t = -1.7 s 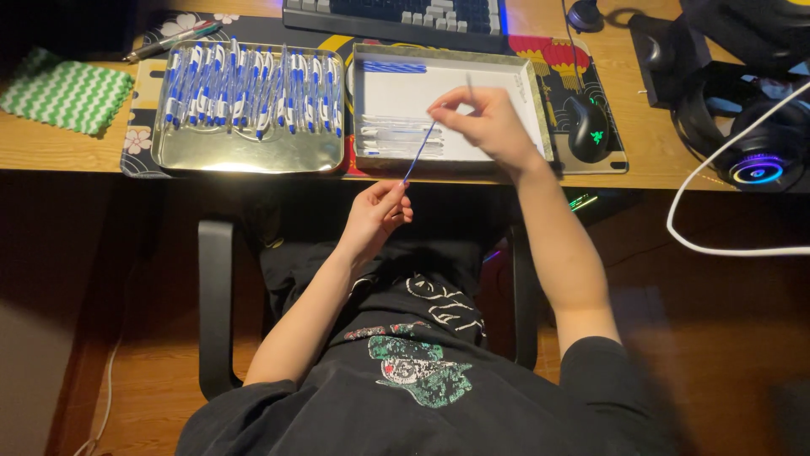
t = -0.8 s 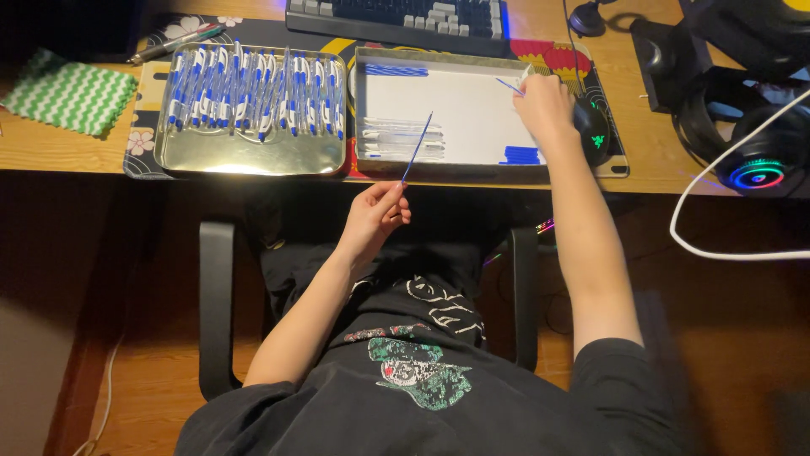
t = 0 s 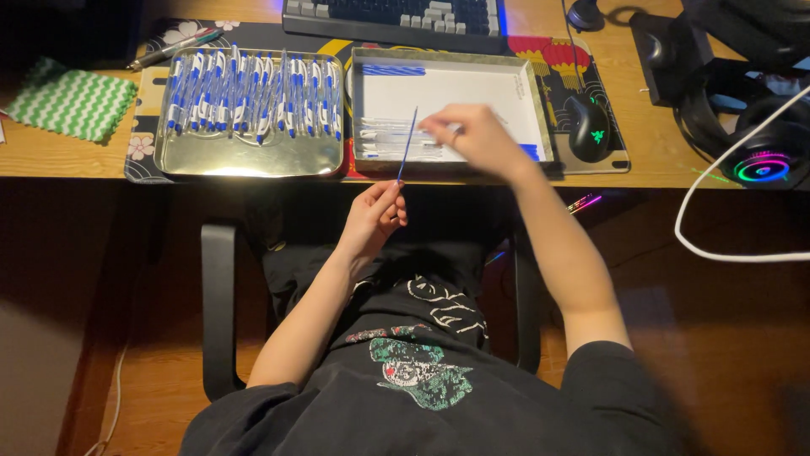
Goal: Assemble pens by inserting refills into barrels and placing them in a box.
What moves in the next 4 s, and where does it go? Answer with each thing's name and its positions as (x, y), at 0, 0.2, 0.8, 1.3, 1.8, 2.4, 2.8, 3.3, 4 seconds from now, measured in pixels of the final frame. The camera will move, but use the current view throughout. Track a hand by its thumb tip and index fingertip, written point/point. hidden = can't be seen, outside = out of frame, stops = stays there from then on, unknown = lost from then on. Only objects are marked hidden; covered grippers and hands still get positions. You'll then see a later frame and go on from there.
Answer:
thin blue pen refill: (453, 130) (413, 152) (466, 106) (472, 112) (527, 50) (398, 161) (404, 92) (388, 84) (383, 78)
thin blue pen refill: (408, 146) (387, 149) (372, 146) (379, 145) (380, 143) (373, 154) (392, 85) (395, 99) (387, 88)
left hand: (397, 186)/(405, 185) (391, 183)/(400, 183) (389, 183)/(398, 183) (392, 184)/(399, 184) (391, 185)/(395, 187) (386, 184)/(396, 183) (376, 181)/(404, 177) (374, 181)/(399, 183) (381, 182)/(403, 188)
right hand: (428, 129)/(421, 130) (392, 157)/(385, 154) (461, 126)/(465, 124) (468, 139)/(474, 134) (531, 61)/(532, 81) (381, 161)/(368, 153) (406, 95)/(401, 92) (401, 83)/(400, 87) (400, 73)/(398, 69)

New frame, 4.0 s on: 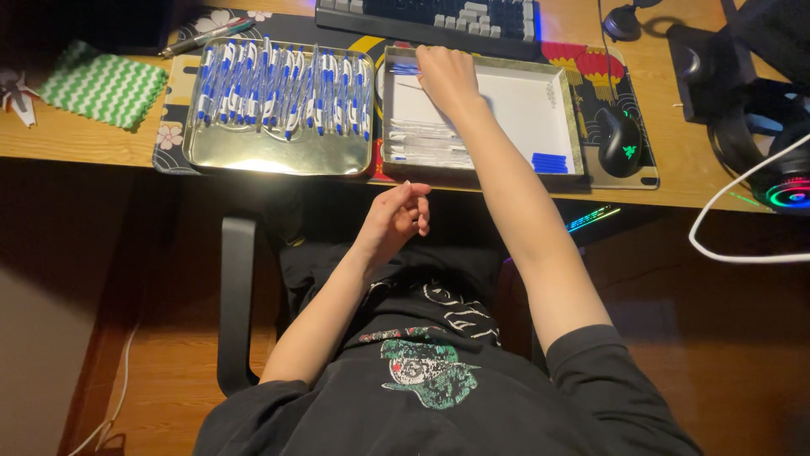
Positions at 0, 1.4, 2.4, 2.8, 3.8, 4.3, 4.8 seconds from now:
thin blue pen refill: (411, 76) (548, 163) (516, 186) (461, 223) (450, 219) (466, 209) (502, 196)
thin blue pen refill: (416, 87) (434, 81) stops
clear pen barrel with white clip: hidden hidden (309, 113) (421, 185) (410, 184) (421, 189) (425, 209)
blue pen push button: hidden hidden (305, 110) (403, 171) (385, 163) (402, 171) (412, 169)
left hand: (408, 185)/(430, 192) (321, 112)/(318, 110) (331, 114)/(326, 108) (422, 184)/(418, 175) (402, 171)/(399, 167) (422, 187)/(420, 174) (427, 192)/(425, 182)
right hand: (429, 71)/(427, 67) (537, 164)/(521, 169) (499, 175)/(488, 169) (433, 207)/(425, 198) (426, 202)/(418, 189) (442, 197)/(432, 189) (474, 190)/(458, 176)

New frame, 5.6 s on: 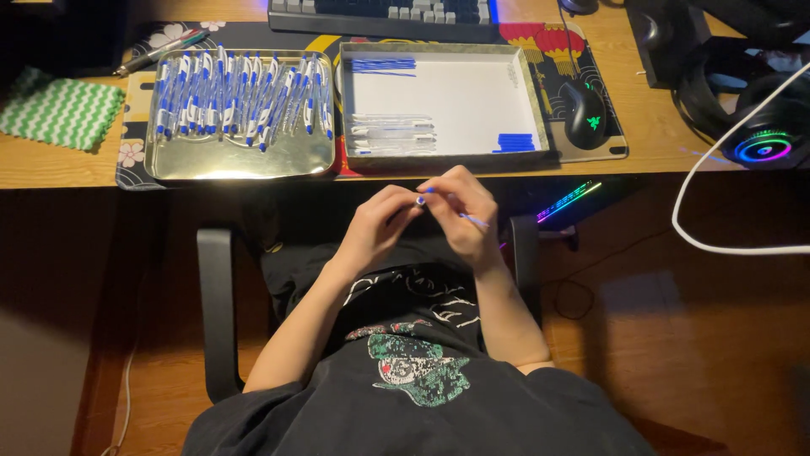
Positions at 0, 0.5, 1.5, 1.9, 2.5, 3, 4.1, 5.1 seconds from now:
thin blue pen refill: (468, 218) (517, 110) (507, 113) (502, 115) (462, 163) (454, 166) (427, 94) (441, 89)
clear pen barrel with white clip: (419, 203) (427, 210) (429, 210) (430, 210) (417, 210) (435, 171) (396, 122) hidden
blue pen push button: (429, 190) (500, 107) (513, 135) (512, 138) (514, 133) (514, 133) hidden hidden
thin blue pen refill: hidden hidden hidden hidden hidden (423, 175) (431, 192) (390, 155)
left hand: (420, 210)/(426, 204) (427, 219)/(432, 213) (429, 220)/(435, 213) (428, 221)/(434, 213) (410, 202)/(409, 174) (390, 184)/(396, 174) (411, 210)/(421, 217) (385, 185)/(395, 187)
right hand: (423, 193)/(420, 189) (497, 114)/(495, 107) (502, 131)/(510, 132) (499, 134)/(509, 134) (446, 174)/(444, 169) (439, 184)/(431, 167) (407, 120)/(410, 117) (397, 121)/(391, 118)

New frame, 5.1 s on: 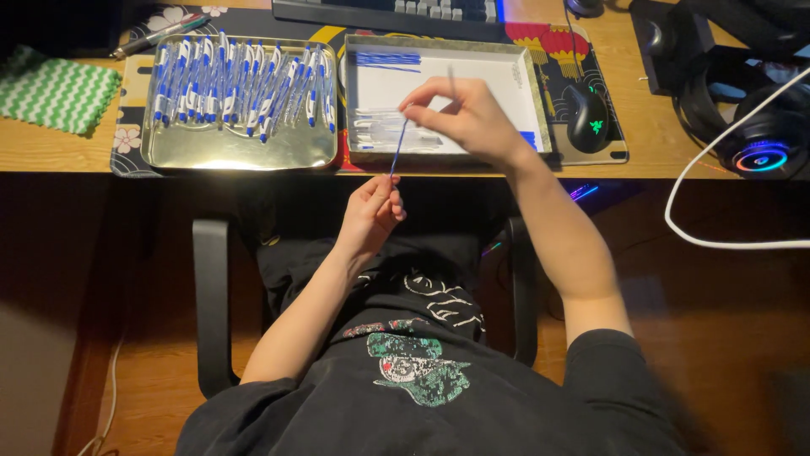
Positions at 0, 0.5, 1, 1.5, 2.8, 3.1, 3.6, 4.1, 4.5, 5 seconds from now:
thin blue pen refill: (452, 84) (527, 64) (518, 56) (522, 44) (396, 54) (483, 32) (510, 65) (518, 49) (475, 58) (517, 104)
thin blue pen refill: (397, 148) (410, 143) (413, 143) (408, 140) (377, 67) (389, 69) stops
left hand: (389, 179)/(398, 182) (394, 182)/(403, 184) (396, 183)/(405, 187) (391, 181)/(403, 182) (368, 167)/(390, 173) (373, 169)/(392, 176) (372, 168)/(392, 179) (373, 168)/(393, 179) (397, 182)/(410, 190) (275, 128)/(271, 116)
right hand: (406, 114)/(400, 111) (527, 86)/(527, 88) (516, 76)/(512, 85) (516, 61)/(513, 65) (403, 58)/(396, 59) (481, 58)/(504, 42) (516, 93)/(527, 77) (526, 75)/(536, 72) (466, 71)/(473, 81) (502, 105)/(479, 107)

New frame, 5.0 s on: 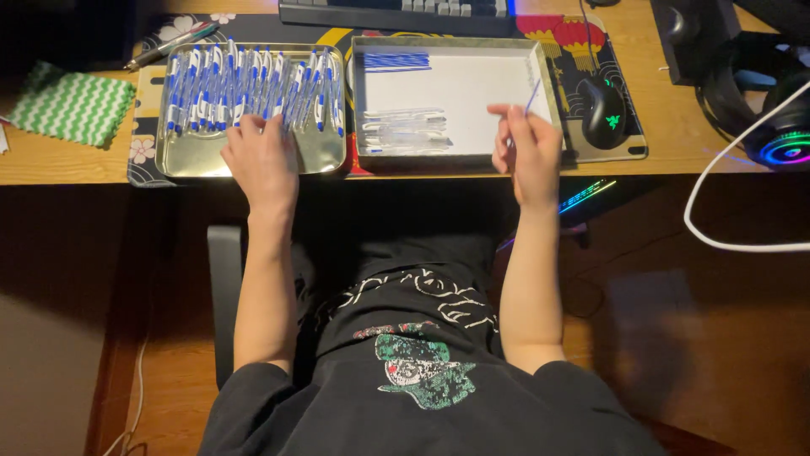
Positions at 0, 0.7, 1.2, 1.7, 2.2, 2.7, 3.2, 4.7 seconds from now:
thin blue pen refill: (529, 104) (510, 145) (453, 167) (461, 178) (457, 186) (443, 199) (431, 204) (450, 194)
clear pen barrel with white clip: hidden (263, 117) (380, 224) (399, 198) (383, 191) (399, 193) (388, 172) (421, 194)
blue pen push button: hidden hidden hidden (406, 187) (383, 168) (368, 163) (360, 156) (428, 186)
left hand: (284, 134)/(280, 122) (266, 111)/(260, 111) (371, 178)/(375, 173) (416, 193)/(416, 194) (389, 175)/(398, 167) (388, 170)/(386, 159) (383, 164)/(376, 150) (426, 200)/(421, 190)
right hand: (513, 105)/(489, 108) (495, 152)/(476, 154) (444, 181)/(426, 186) (448, 172)/(422, 179) (442, 172)/(422, 167) (417, 186)/(397, 180) (407, 186)/(393, 174) (424, 190)/(421, 179)

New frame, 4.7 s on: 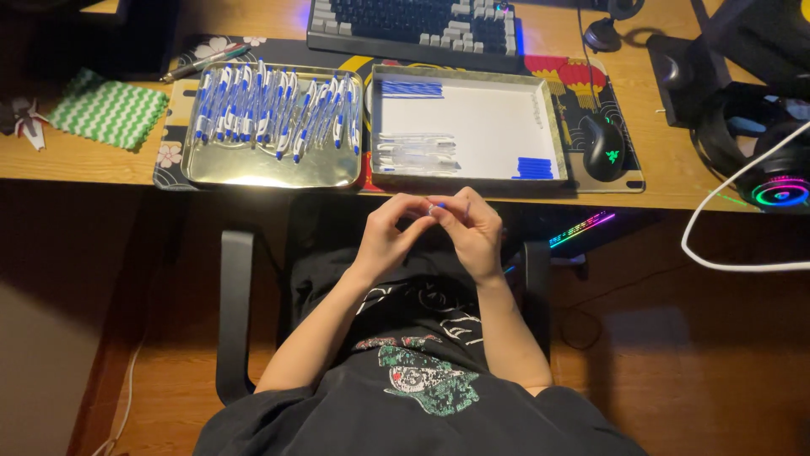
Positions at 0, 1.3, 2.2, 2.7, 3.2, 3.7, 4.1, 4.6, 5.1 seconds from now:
thin blue pen refill: (458, 214) (561, 181) (559, 175) (471, 230) (542, 193) (589, 161) (599, 141) (473, 143) (434, 147)
clear pen barrel with white clip: (430, 213) (446, 215) (429, 215) (432, 210) (475, 195) (522, 133) (537, 114) (439, 141) (414, 139)
blue pen push button: (439, 205) (537, 162) stops
thin blue pen refill: hidden hidden hidden hidden (465, 200) (452, 190) (411, 159) (371, 150) (369, 149)
left hand: (435, 219)/(431, 209) (442, 224)/(448, 216) (432, 215)/(432, 198) (424, 206)/(415, 185) (439, 220)/(444, 210) (436, 216)/(442, 211) (407, 195)/(414, 190) (377, 176)/(386, 174) (372, 174)/(380, 170)
right hand: (434, 209)/(431, 199) (543, 160)/(537, 154) (541, 167)/(533, 163) (453, 234)/(448, 218) (493, 184)/(492, 175) (531, 138)/(522, 121) (555, 116)/(545, 113) (453, 147)/(453, 138) (429, 158)/(429, 154)

